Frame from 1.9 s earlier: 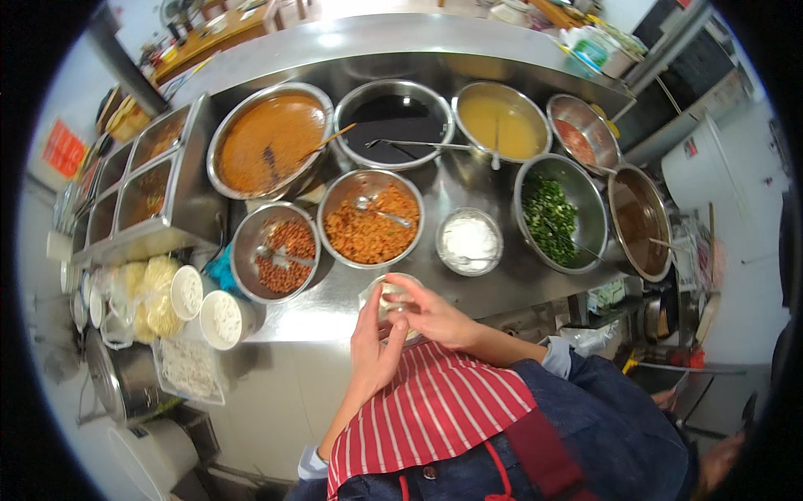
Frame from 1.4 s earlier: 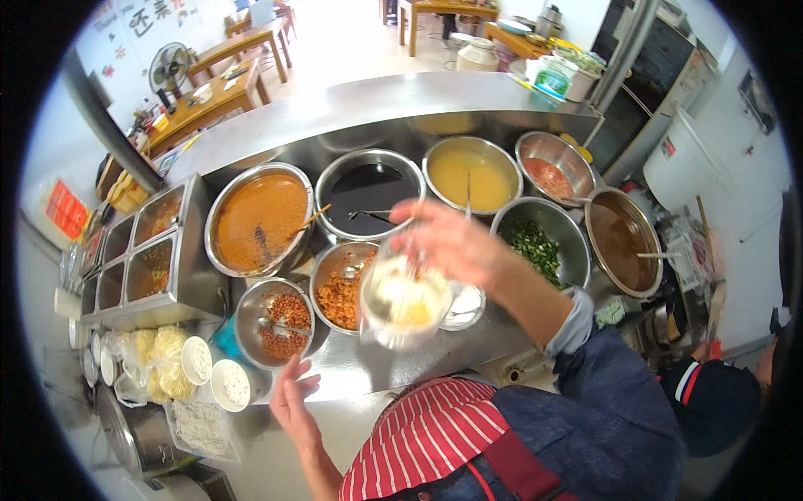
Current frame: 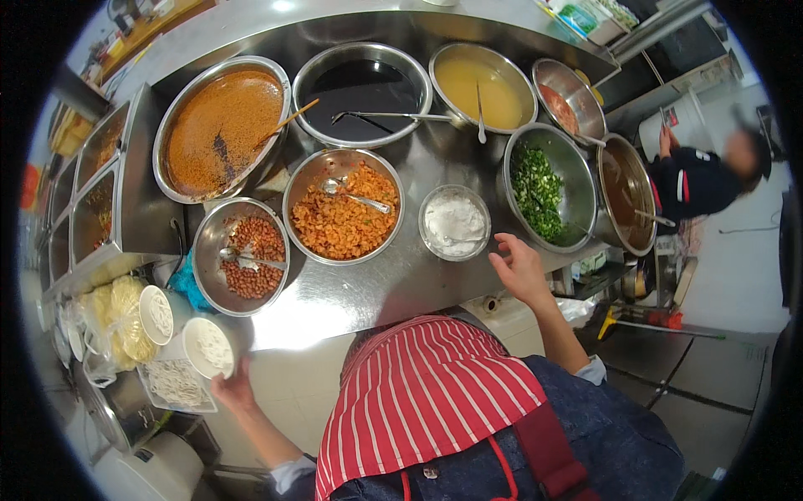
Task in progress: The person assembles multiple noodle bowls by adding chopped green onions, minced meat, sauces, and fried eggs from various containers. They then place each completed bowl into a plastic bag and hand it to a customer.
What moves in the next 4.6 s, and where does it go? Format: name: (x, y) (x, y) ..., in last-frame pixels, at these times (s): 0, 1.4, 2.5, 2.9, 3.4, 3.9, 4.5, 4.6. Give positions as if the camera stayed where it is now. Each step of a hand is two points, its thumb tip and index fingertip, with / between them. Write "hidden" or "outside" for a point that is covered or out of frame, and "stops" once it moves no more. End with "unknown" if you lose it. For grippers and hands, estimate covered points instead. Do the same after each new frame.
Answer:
paper bowl of white noodles: (211, 347) (369, 320) (411, 284) (415, 281) (408, 295) (484, 247) (537, 202) (538, 202)
small metal seasoning spoon: (462, 240) (447, 226) (451, 242) (444, 264) (449, 249) hidden hidden hidden
metal scallion serving spoon: (576, 228) (576, 228) (576, 228) (576, 228) (546, 206) (547, 178) (554, 187) (560, 183)
left hand: (221, 373)/(216, 353) (348, 348)/(341, 316) (384, 302)/(387, 287) (390, 295)/(391, 282) (376, 312)/(384, 290) (475, 273)/(458, 245) (514, 213)/(504, 212) (516, 211)/(507, 211)
right hand: (494, 256)/(499, 236) (464, 237)/(463, 237) (473, 248)/(472, 245) (473, 267)/(474, 264) (561, 216)/(562, 213) (561, 195)/(560, 196) (604, 216)/(602, 208) (604, 215)/(602, 206)

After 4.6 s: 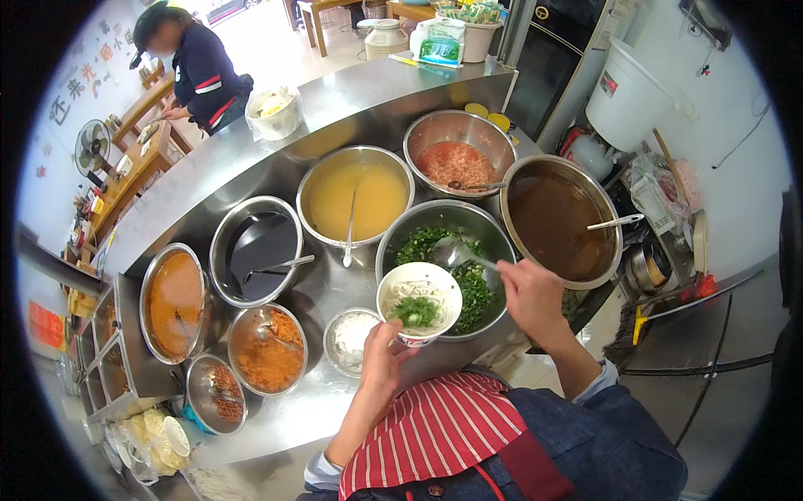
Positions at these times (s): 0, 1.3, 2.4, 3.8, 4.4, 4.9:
paper bowl of white noodles: (419, 302) (410, 268) (348, 331) (347, 270) (343, 283) (310, 377)
metal scallion serving spoon: (464, 256) (486, 272) stops
small metal ladle: (350, 227) (350, 227) (349, 229) (378, 174) (356, 210) (307, 251)
left hand: (393, 323)/(398, 318) (388, 290)/(390, 283) (334, 364)/(339, 347) (334, 289)/(344, 288) (331, 304)/(344, 302) (302, 410)/(307, 392)
right hand: (504, 284)/(499, 274) (499, 174)/(490, 173) (360, 228)/(353, 228) (401, 170)/(397, 168) (400, 217)/(383, 215) (325, 258)/(318, 247)

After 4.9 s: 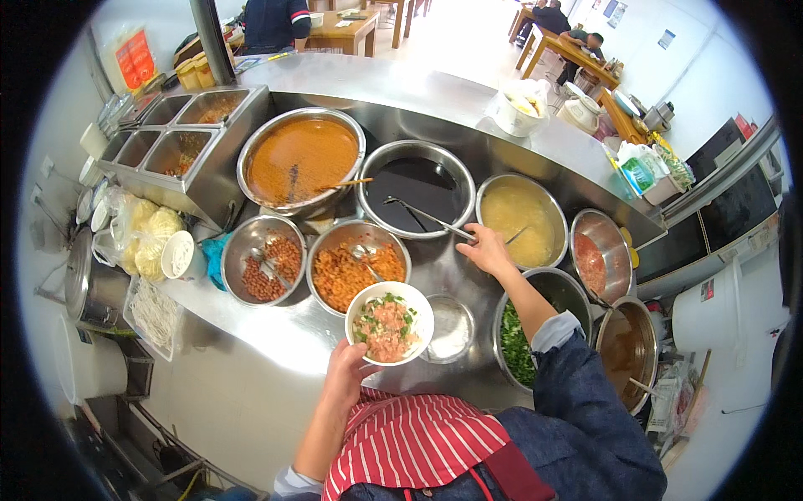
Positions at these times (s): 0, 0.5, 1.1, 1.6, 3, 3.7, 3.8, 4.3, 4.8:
paper bowl of white noodles: (389, 323) (343, 293) (363, 267) (375, 254) (306, 347) (326, 360) (328, 354) (331, 331) (244, 344)
long steel sauce ladle: (433, 218) (415, 187) (461, 192) (457, 206) (450, 185) stops
left hand: (361, 345)/(366, 331) (310, 308)/(322, 297) (329, 279)/(339, 280) (348, 264)/(357, 267) (283, 370)/(292, 355) (306, 388)/(312, 374) (308, 381)/(313, 368) (309, 353)/(319, 347) (223, 361)/(233, 351)
right hand: (467, 245)/(468, 232) (417, 179)/(420, 178) (490, 190)/(482, 192) (521, 201)/(508, 200) (475, 243)/(475, 238) (393, 263)/(384, 258) (391, 267)/(383, 264) (396, 287)/(389, 277) (298, 276)/(297, 272)

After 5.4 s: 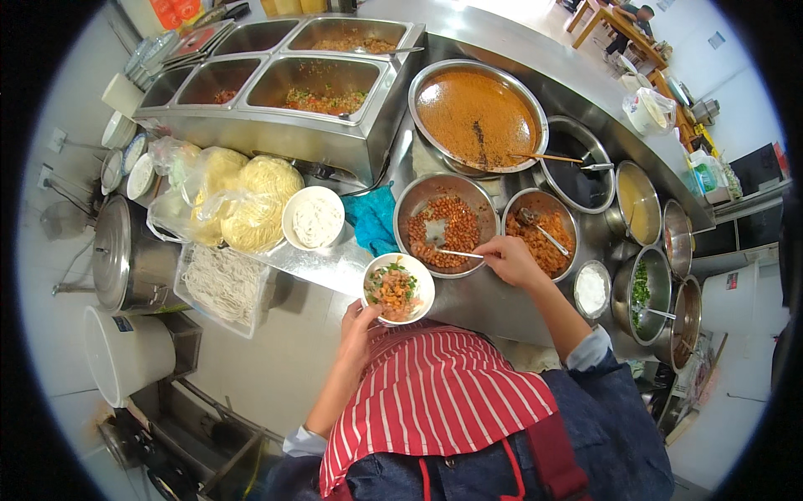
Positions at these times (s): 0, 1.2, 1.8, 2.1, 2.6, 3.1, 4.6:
paper bowl of white noodles: (399, 288) (440, 206) (449, 197) (452, 198) (451, 199) (453, 197) (353, 315)
metal peanut spoon: (454, 253) (488, 224) (488, 224) (488, 224) (488, 224) (488, 224) hidden
long chili oil ladle: (546, 157) (505, 114) (530, 161) (548, 165) (542, 133) (544, 137) hidden
left hand: (374, 306)/(373, 299) (418, 221)/(421, 225) (429, 208)/(429, 209) (433, 207)/(435, 210) (432, 209)/(433, 210) (432, 210)/(436, 212) (342, 348)/(348, 327)
right hand: (486, 258)/(475, 254) (520, 120)/(516, 116) (571, 160)/(560, 160) (611, 168)/(599, 167) (596, 147)/(585, 146) (607, 154)/(594, 155) (476, 250)/(463, 246)

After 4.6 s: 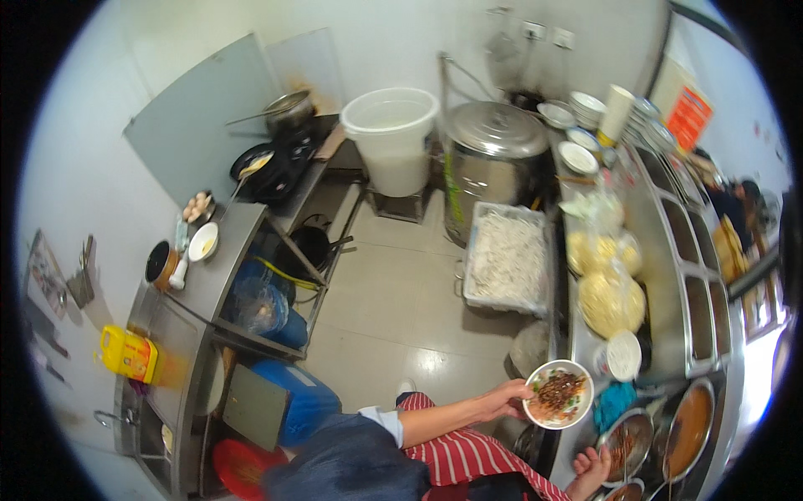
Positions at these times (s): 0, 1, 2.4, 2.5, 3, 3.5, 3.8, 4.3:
paper bowl of white noodles: (558, 393) (280, 262) (252, 218) (253, 218) (257, 226) (249, 217) (249, 215) (242, 201)
slotted metal spatula: (241, 183) (241, 183) (258, 129) (257, 131) (249, 134) (267, 139) stops
fried egg: (257, 164) (257, 164) (257, 164) (257, 164) (253, 173) (259, 183) stops
left hand: (532, 391)/(539, 389) (269, 278)/(275, 277) (244, 222)/(250, 230) (246, 221)/(250, 228) (251, 228)/(255, 237) (243, 217)/(248, 228) (242, 215)/(247, 224) (234, 202)/(240, 210)
right hand: (602, 458)/(600, 449) (308, 193)/(305, 191) (264, 130)/(264, 132) (263, 131)/(262, 133) (254, 139)/(253, 140) (276, 134)/(275, 136) (272, 147)/(271, 149) (276, 141)/(275, 143)

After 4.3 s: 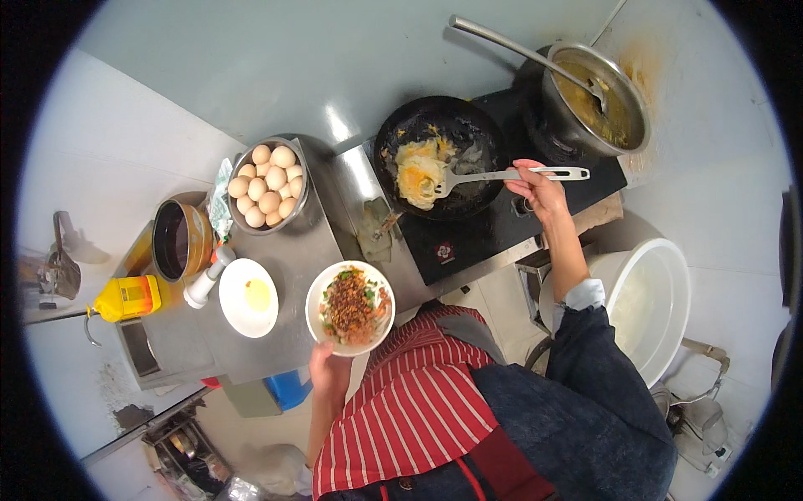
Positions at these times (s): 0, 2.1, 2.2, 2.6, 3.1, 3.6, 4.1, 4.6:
paper bowl of white noodles: (350, 308) (333, 418) (335, 427) outside outside outside stops
slotted metal spatula: (502, 175) (364, 221) (364, 221) hidden hidden hidden hidden hidden
fried egg: (422, 177) (342, 412) (343, 421) (369, 500) outside outside outside outside
left hand: (328, 343)/(337, 316) (356, 425)/(354, 404) (357, 436)/(354, 417) outside/(375, 497) outside outside outside outside
right hand: (523, 168)/(518, 162) (366, 258)/(355, 251) (361, 286)/(351, 282) (331, 442)/(324, 439) (299, 471)/(294, 470) outside outside/(294, 500) (307, 500)/(305, 496)

